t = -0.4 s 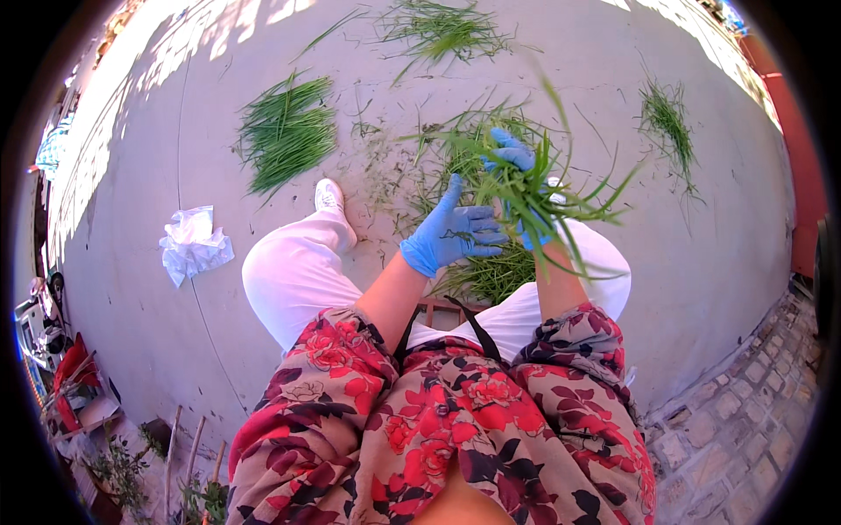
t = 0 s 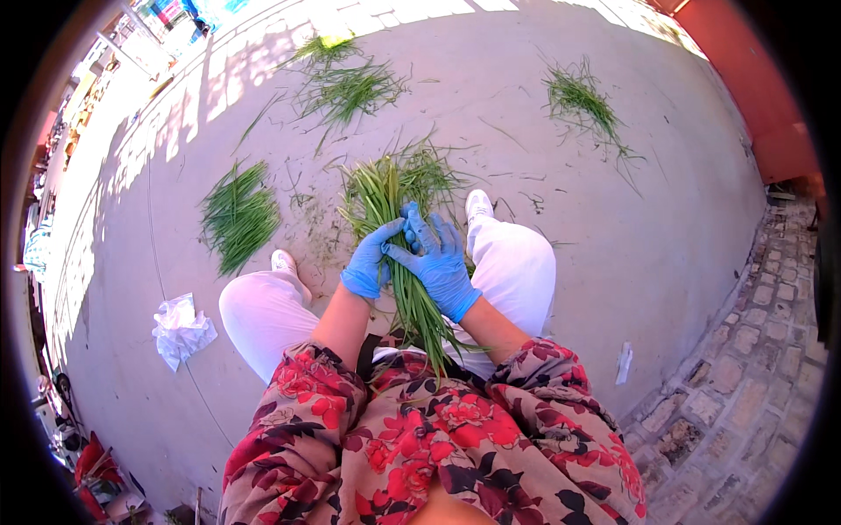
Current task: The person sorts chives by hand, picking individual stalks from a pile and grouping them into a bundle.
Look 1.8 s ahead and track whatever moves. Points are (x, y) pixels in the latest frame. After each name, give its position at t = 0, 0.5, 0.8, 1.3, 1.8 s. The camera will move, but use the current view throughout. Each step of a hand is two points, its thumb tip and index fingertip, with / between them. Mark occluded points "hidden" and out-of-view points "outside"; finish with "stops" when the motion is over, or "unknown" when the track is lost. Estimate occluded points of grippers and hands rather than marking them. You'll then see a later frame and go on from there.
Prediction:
bundle of green chives: (401, 256) (408, 216) (394, 205) (333, 178) (347, 190)
left hand: (401, 222)/(411, 215) (436, 236)/(437, 215) (412, 212)/(417, 198) (348, 186)/(359, 174) (352, 205)/(363, 202)
right hand: (410, 260)/(393, 245) (428, 199)/(422, 181) (416, 168)/(413, 153) (408, 102)/(401, 115) (495, 65)/(476, 61)

